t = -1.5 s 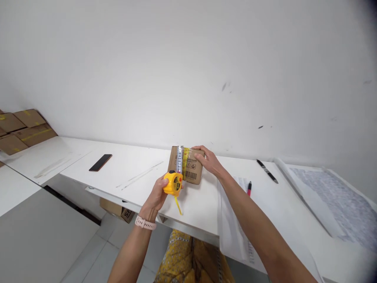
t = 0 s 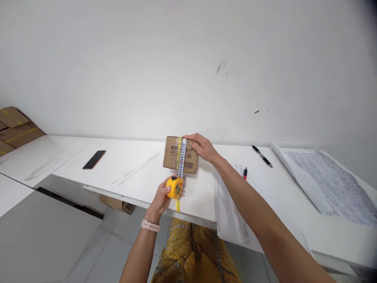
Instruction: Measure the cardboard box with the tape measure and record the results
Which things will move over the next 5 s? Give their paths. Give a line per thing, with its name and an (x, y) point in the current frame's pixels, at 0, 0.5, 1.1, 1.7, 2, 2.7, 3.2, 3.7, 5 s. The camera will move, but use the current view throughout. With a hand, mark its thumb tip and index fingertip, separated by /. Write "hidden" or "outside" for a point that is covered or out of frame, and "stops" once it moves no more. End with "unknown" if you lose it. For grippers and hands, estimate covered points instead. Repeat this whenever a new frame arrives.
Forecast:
yellow tape measure: (174, 187) (161, 198) (227, 266) (256, 265) (243, 200) (232, 167) (227, 165) stops
red and black pen: (245, 174) (245, 174) (245, 174) (245, 174) (245, 174) (255, 155) (272, 171) (274, 174) (270, 175)
left hand: (172, 187)/(178, 176) (154, 198)/(164, 185) (224, 278)/(230, 242) outside/(251, 230) (255, 212)/(238, 173) (235, 177)/(242, 165) (254, 211)/(257, 188) stops
right hand: (192, 143)/(182, 138) (190, 151)/(183, 140) (286, 200)/(264, 188) (268, 223)/(264, 234) (275, 180)/(277, 195) (262, 162)/(263, 155) (253, 162)/(251, 168) (252, 168)/(259, 174) (251, 169)/(258, 174)

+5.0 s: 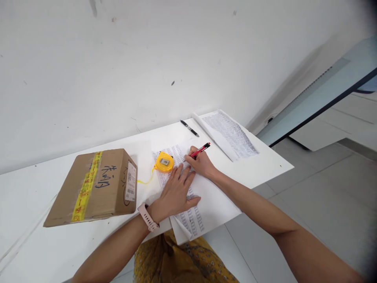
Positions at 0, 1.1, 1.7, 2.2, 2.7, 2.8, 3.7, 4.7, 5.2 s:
yellow tape measure: (164, 163) (164, 163) (164, 163) (164, 163) (166, 164) (165, 163) outside outside outside
red and black pen: (199, 151) (199, 150) (200, 150) (204, 150) (188, 167) stops
left hand: (199, 199)/(195, 173) (199, 199)/(196, 173) (198, 198)/(195, 173) (198, 199)/(195, 174) (172, 168)/(162, 151) (171, 167)/(160, 150) unknown
right hand: (186, 157)/(192, 159) (187, 156)/(192, 158) (187, 155)/(193, 158) (190, 150)/(193, 154) (193, 153)/(182, 149) (193, 151)/(184, 148) (80, 152)/(93, 152) (89, 165)/(103, 168) (104, 175)/(106, 164)

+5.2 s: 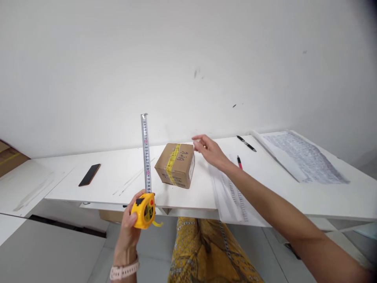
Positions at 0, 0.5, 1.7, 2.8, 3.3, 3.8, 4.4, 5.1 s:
small cardboard box with yellow tape: (175, 164) (175, 164) (175, 164) (175, 164) (175, 164) (176, 153) (176, 152) hidden
yellow tape measure: (144, 211) (140, 200) (147, 161) (163, 224) (146, 177) (169, 167) (170, 167) (173, 182)
left hand: (137, 217)/(147, 193) (135, 193)/(150, 181) unknown
right hand: (194, 140)/(191, 139) (204, 163)/(200, 169) (182, 167)/(177, 165) (184, 176)/(182, 179) (175, 170)/(172, 157) (182, 144)/(177, 135) (182, 142)/(173, 136) unknown

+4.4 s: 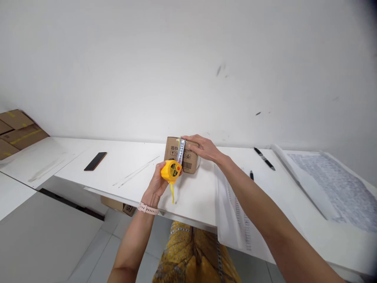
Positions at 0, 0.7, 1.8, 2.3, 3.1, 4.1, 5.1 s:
yellow tape measure: (171, 171) (173, 185) (197, 262) (260, 204) (225, 173) stops
red and black pen: (252, 176) (252, 176) (252, 176) (252, 176) (268, 170) (278, 178) (276, 177)
left hand: (166, 161)/(175, 162) (171, 185)/(175, 174) (190, 277)/(202, 239) (272, 216)/(253, 168) (250, 210)/(257, 189) unknown

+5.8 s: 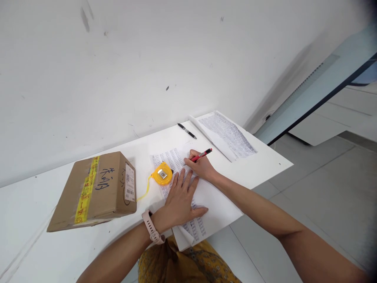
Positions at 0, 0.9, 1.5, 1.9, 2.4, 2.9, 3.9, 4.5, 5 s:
small cardboard box with yellow tape: (95, 190) (95, 190) (95, 190) (95, 190) (95, 190) (95, 190) (95, 190) (95, 190) (88, 215)
yellow tape measure: (163, 175) (163, 175) (163, 175) (163, 175) (161, 173) (156, 186) (81, 254) (96, 247) (35, 281)
red and black pen: (200, 156) (200, 156) (201, 155) (201, 155) (188, 168) (191, 184) hidden hidden hidden
right hand: (185, 160)/(194, 163) (186, 160)/(194, 162) (187, 160)/(194, 162) (187, 159)/(195, 161) (194, 156)/(182, 152) (186, 158)/(177, 157) (85, 167)/(93, 166) (88, 165)/(105, 167) (110, 188)/(111, 179)

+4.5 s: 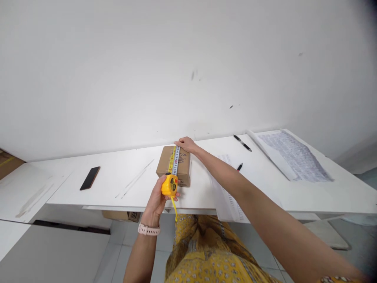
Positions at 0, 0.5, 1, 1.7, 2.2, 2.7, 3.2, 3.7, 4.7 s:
small cardboard box with yellow tape: (174, 165) (175, 164) (186, 176) (188, 175) (188, 175) (188, 175) (188, 175) (188, 175) (182, 177)
yellow tape measure: (170, 186) (149, 184) (153, 214) (153, 200) (154, 199) (154, 199) (154, 199) (147, 209) (178, 223)
left hand: (167, 174)/(175, 178) (145, 179)/(150, 177) (149, 207)/(161, 199) (156, 189)/(167, 192) (157, 190)/(167, 192) (156, 189)/(167, 192) (156, 189)/(167, 191) (145, 202)/(158, 194) (173, 220)/(179, 206)
right hand: (174, 143)/(182, 146) (189, 154)/(186, 153) (200, 176)/(198, 168) (203, 178)/(194, 170) (205, 179)/(196, 170) (205, 179)/(196, 171) (205, 180)/(196, 172) (217, 180)/(215, 164) (194, 159)/(187, 149)

